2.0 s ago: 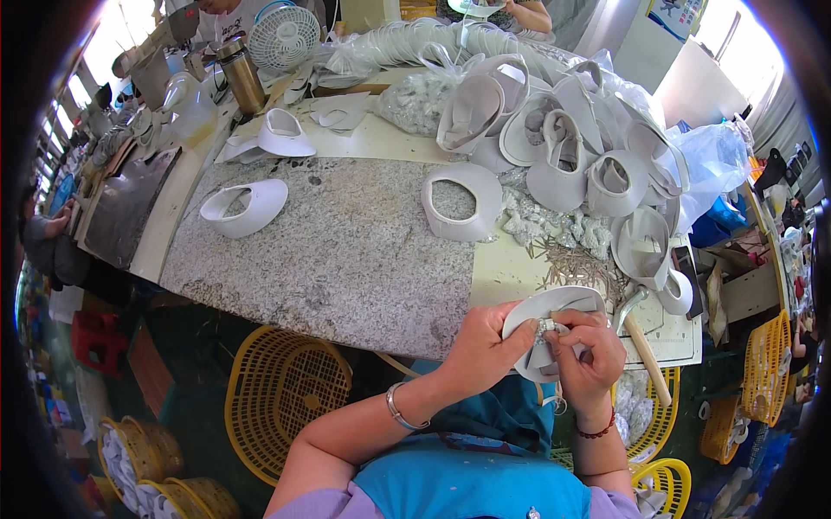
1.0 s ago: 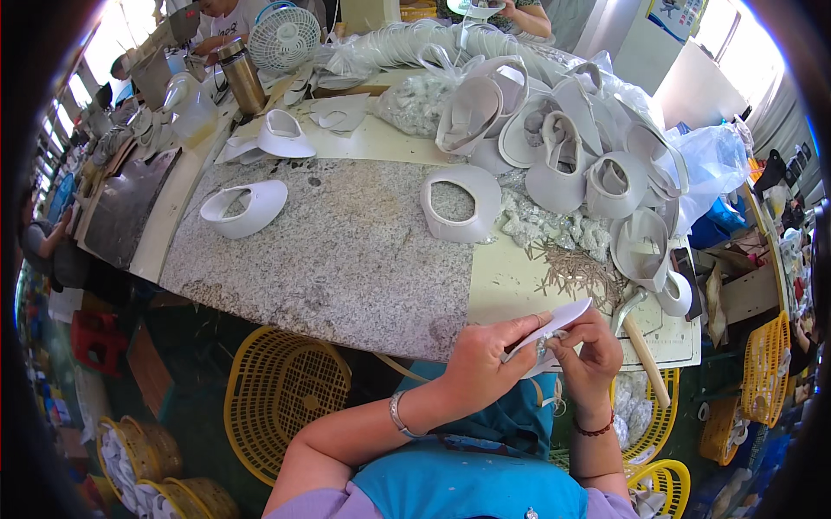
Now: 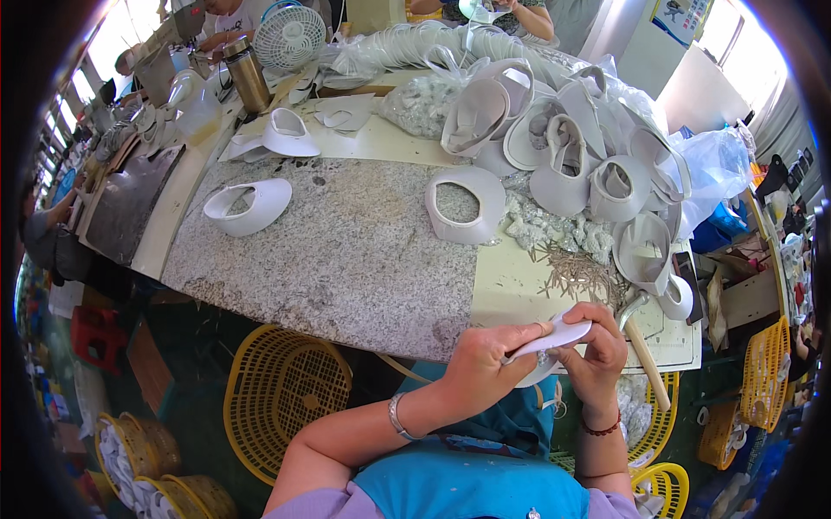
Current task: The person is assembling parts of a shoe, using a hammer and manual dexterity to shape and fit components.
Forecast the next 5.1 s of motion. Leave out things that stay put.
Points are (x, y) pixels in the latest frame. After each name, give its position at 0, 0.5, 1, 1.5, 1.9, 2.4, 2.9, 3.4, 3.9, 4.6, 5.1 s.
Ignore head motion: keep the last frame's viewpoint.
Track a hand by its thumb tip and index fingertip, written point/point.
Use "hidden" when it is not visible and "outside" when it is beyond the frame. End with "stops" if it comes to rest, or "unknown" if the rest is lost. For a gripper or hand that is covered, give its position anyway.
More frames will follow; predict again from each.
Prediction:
white shoe upper: (548, 341) (546, 346) (555, 362) (549, 369) (549, 373) (549, 371) (549, 368) (534, 374) (534, 359) (541, 372) (531, 366)
left hand: (532, 352)/(545, 326) (530, 350)/(544, 328) (534, 379)/(548, 346) (520, 387)/(534, 369) (523, 393)/(539, 368) (514, 393)/(539, 369) (516, 394)/(537, 369) (515, 382)/(527, 353) (513, 362)/(526, 340) (519, 382)/(542, 349) (509, 382)/(533, 343)
right hand: (546, 347)/(562, 340) (544, 350)/(563, 350) (554, 373)/(581, 354) (559, 388)/(559, 376) (560, 388)/(561, 378) (562, 388)/(563, 383) (561, 387)/(560, 382) (544, 384)/(554, 362) (544, 366)/(553, 331) (555, 378)/(555, 366) (549, 370)/(553, 355)

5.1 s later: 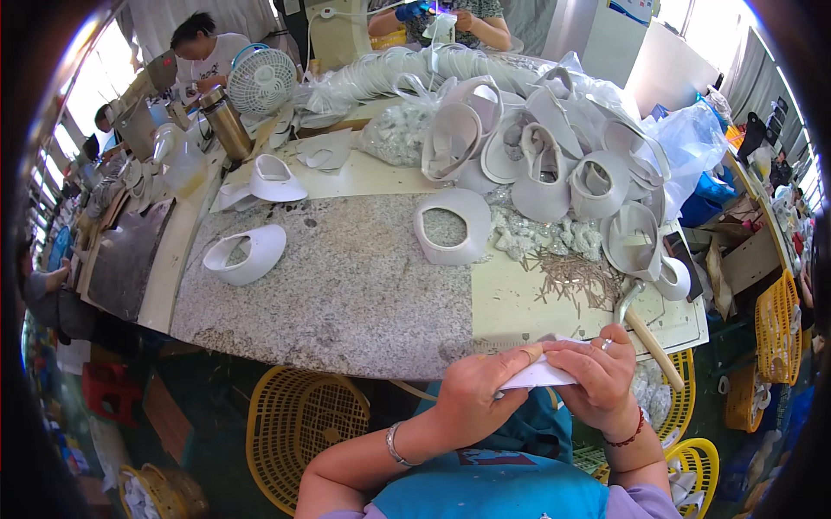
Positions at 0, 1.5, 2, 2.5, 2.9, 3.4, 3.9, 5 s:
white shoe upper: (536, 370) (429, 315) stops
left hand: (518, 388)/(535, 348) (434, 368)/(424, 346) (430, 368)/(423, 341) (428, 368)/(426, 341) (427, 367)/(424, 341) (427, 357)/(430, 347) (419, 352)/(420, 347) (422, 364)/(418, 339)
right hand: (554, 370)/(555, 356) (441, 345)/(455, 340) (446, 351)/(453, 337) (447, 354)/(441, 334) (448, 355)/(445, 329) (449, 359)/(444, 334) (445, 358)/(434, 336) (492, 353)/(469, 327)

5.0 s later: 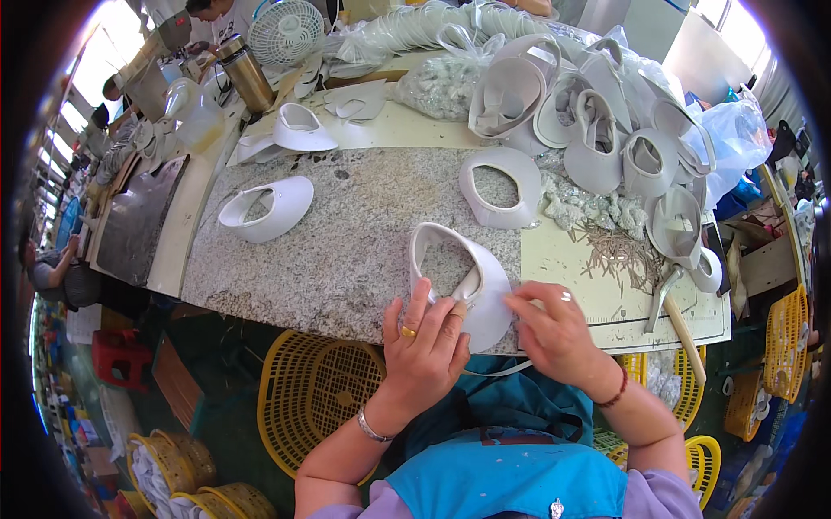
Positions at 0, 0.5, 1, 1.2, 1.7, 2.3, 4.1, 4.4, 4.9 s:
white shoe upper: (465, 283) (470, 282) (471, 278) (469, 277) (463, 280) (461, 278) (305, 171) (259, 174) (260, 172)
wooden-handled hammer: (677, 319) (672, 315) (686, 324) (633, 320) (552, 290) (542, 288) (678, 305) stops
left hand: (460, 336)/(457, 308) (452, 336)/(452, 306) (463, 326)/(469, 297) (462, 330)/(470, 298) (467, 323)/(450, 274) (467, 322)/(450, 272) (330, 198)/(300, 168) (299, 200)/(287, 175) (484, 235)/(493, 205)
right hand: (533, 328)/(514, 300) (672, 327)/(680, 306) (680, 334)/(680, 324) (635, 333)/(625, 327) (548, 313)/(545, 290) (551, 311)/(547, 288) (676, 308)/(683, 298) stops

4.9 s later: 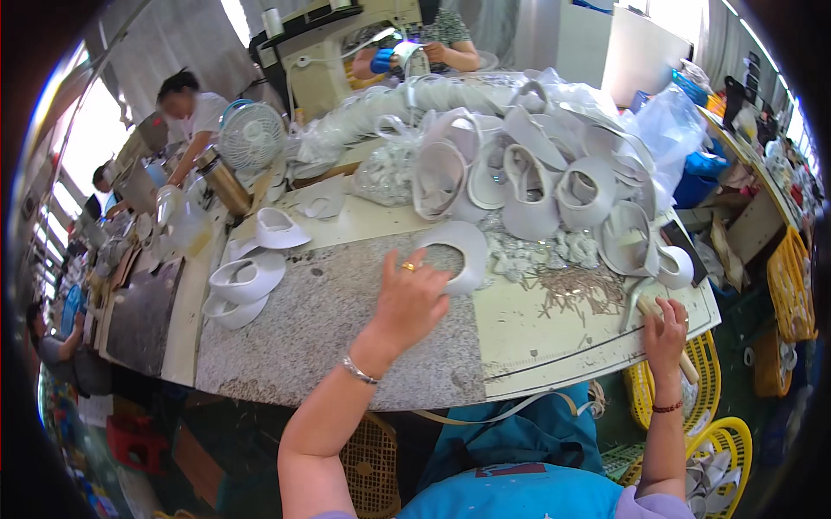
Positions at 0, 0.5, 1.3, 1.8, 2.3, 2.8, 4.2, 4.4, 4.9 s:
white shoe upper: (452, 256) (437, 318) stops
wooden-handled hammer: (648, 311) (658, 327) stops
white beaded ornament: hidden hidden (525, 271) (520, 290) (517, 295) (538, 309) (541, 336) stops
small metal fastener strip: hidden hidden hidden hidden (557, 281) (556, 295) (551, 328) hidden hidden
left hand: (444, 303)/(447, 276) (455, 347)/(450, 327) (522, 290)/(523, 287) (514, 286)/(509, 291) (515, 288)/(504, 292) (530, 317)/(531, 300) (535, 343)/(539, 327) (534, 347)/(537, 328) (533, 351)/(537, 332)
right hand: (652, 319)/(657, 304) (568, 302)/(570, 290) (568, 279)/(571, 279) (572, 271)/(572, 271) (564, 279)/(558, 273) (562, 294)/(560, 283) (555, 325)/(555, 319) (548, 336)/(549, 330) (552, 340)/(553, 331)

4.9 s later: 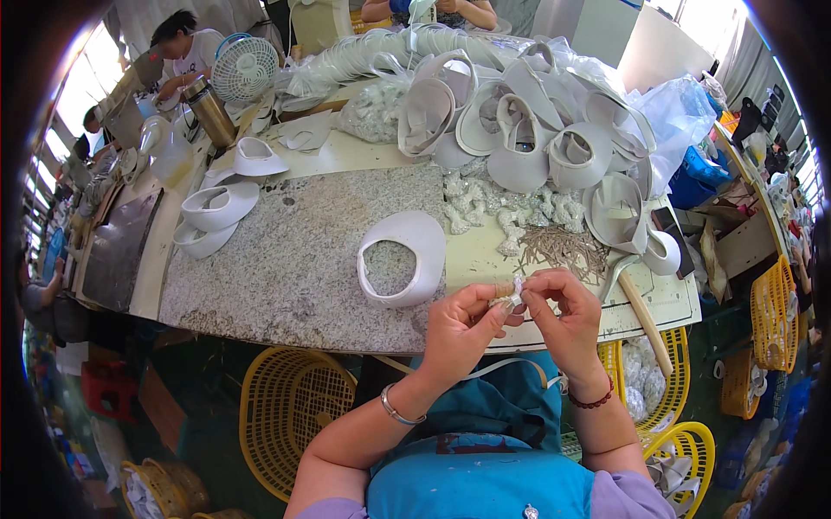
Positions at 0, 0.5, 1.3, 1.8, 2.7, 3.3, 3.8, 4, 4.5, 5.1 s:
white shoe upper: (401, 258) (401, 258) (401, 258) (401, 258) (401, 258) (445, 242) (497, 282) (488, 285) (498, 293) (500, 300)
white beaded ornament: (514, 293) (514, 297) (512, 303) (518, 308) (505, 297) (511, 301) (501, 289) (494, 309) (515, 324) (518, 310)
left hand: (503, 305)/(509, 286) (506, 310)/(508, 290) (502, 315)/(511, 288) (510, 317)/(516, 293) (503, 317)/(503, 288) (440, 279)/(441, 234) (460, 288)/(476, 299) (448, 284)/(470, 291) (477, 302)/(481, 285) (480, 312)/(487, 297)
right hand: (525, 296)/(527, 287) (527, 299)/(531, 294) (518, 317)/(523, 289) (529, 312)/(529, 293) (515, 300)/(513, 280) (502, 319)/(507, 298) (500, 310)/(500, 292) (505, 337)/(499, 323) (514, 337)/(514, 312) (503, 314)/(512, 294)

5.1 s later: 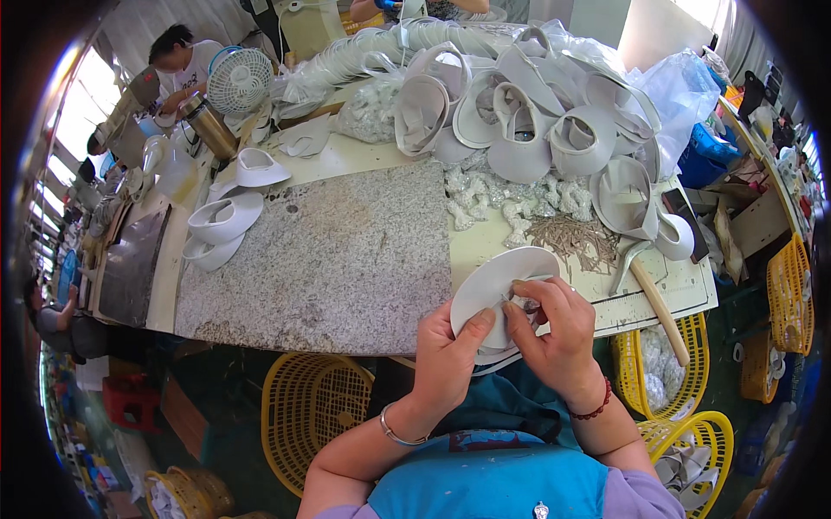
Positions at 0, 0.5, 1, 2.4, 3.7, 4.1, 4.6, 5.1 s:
white shoe upper: (504, 297) (503, 298) (504, 301) (519, 300) (518, 316) (521, 317) (523, 315) (538, 314)
white beaded ornament: (525, 306) (523, 306) (522, 307) (540, 314) (526, 331) (524, 333) (529, 330) hidden
left hand: (486, 309)/(493, 294) (489, 313)/(492, 299) (491, 315)/(493, 302) (505, 341)/(507, 307) (514, 327)/(517, 295) (514, 324)/(517, 301) (518, 325)/(525, 304) (532, 345)/(540, 313)
right hand: (510, 311)/(518, 290) (509, 313)/(518, 294) (508, 316)/(519, 297) (516, 314)/(528, 301) (532, 332)/(540, 323) (530, 333)/(541, 323) (533, 332)/(544, 321) (545, 336)/(558, 329)

